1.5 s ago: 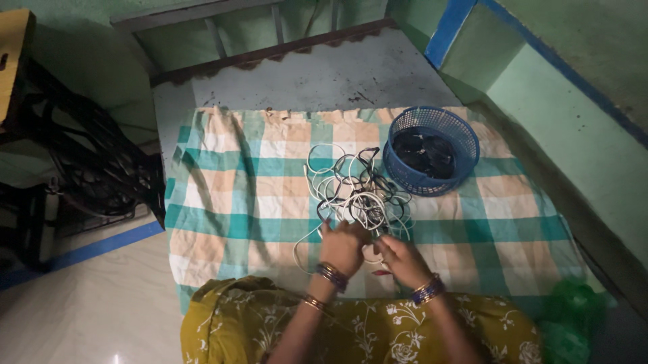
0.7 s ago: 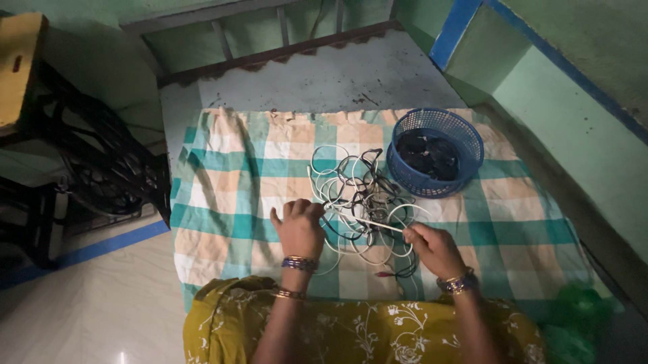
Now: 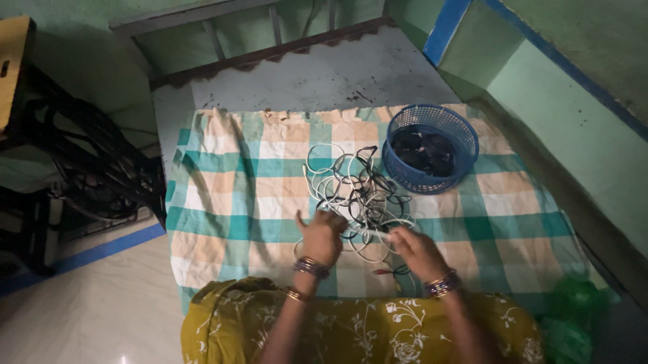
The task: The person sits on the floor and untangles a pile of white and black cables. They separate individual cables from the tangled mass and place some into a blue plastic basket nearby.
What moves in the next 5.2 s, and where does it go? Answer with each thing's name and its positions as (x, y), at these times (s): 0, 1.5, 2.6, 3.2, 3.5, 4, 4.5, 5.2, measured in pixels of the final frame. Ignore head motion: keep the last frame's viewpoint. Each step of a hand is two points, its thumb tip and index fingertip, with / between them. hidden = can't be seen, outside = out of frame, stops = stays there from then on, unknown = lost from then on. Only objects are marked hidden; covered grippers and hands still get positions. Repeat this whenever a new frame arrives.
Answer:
white cable: (367, 232) (365, 230) (366, 228) (366, 228) (362, 231) (339, 219) (294, 211) (365, 227)
left hand: (333, 231)/(346, 226) (351, 233)/(359, 233) (354, 226)/(351, 224) (366, 233)/(368, 236) (357, 222)/(356, 230) (299, 206)/(311, 207) (214, 206)/(232, 209) (357, 226)/(359, 223)
right hand: (393, 237)/(392, 238) (383, 239)/(381, 250) (390, 236)/(388, 235) (379, 240)/(376, 237) (383, 236)/(376, 231) (382, 234)/(377, 231) (394, 233)/(393, 229) (374, 232)/(369, 235)

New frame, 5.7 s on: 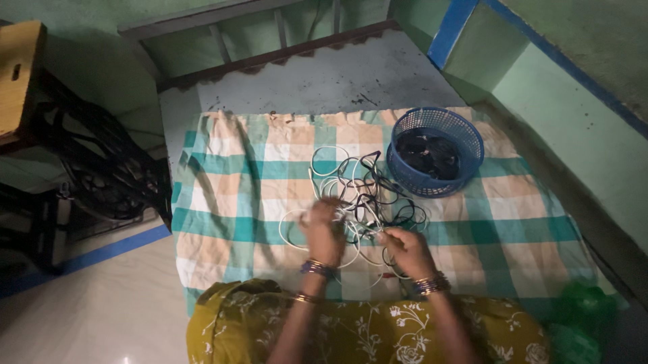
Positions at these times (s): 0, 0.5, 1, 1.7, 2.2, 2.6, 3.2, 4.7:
white cable: (359, 222) (362, 224) (373, 214) (393, 214) (404, 236) (398, 240) (379, 232) (403, 234)
left hand: (341, 218)/(343, 203) (329, 216)/(337, 215) (349, 216)/(347, 217) (361, 235)/(359, 235) (380, 257)/(378, 254) (370, 247)/(374, 248) (358, 236)/(357, 235) (368, 256)/(376, 252)
right hand: (382, 235)/(379, 234) (391, 233)/(387, 237) (405, 228)/(397, 231) (441, 220)/(425, 208) (416, 220)/(423, 193) (402, 226)/(412, 198) (389, 248)/(383, 215) (429, 222)/(421, 207)

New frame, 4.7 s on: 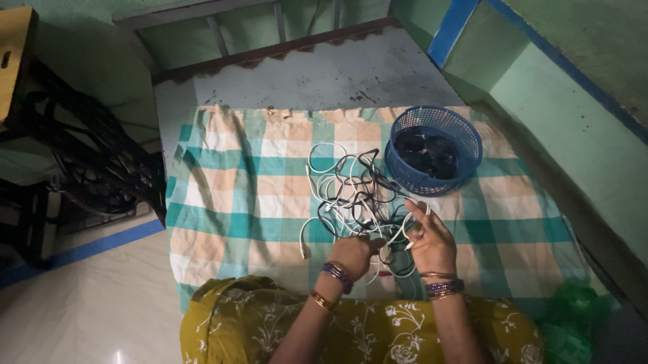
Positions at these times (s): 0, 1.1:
white cable: (401, 231) (368, 238)
left hand: (366, 253)/(374, 248) (350, 216)/(339, 219)
right hand: (428, 219)/(420, 204) (381, 245)/(363, 240)

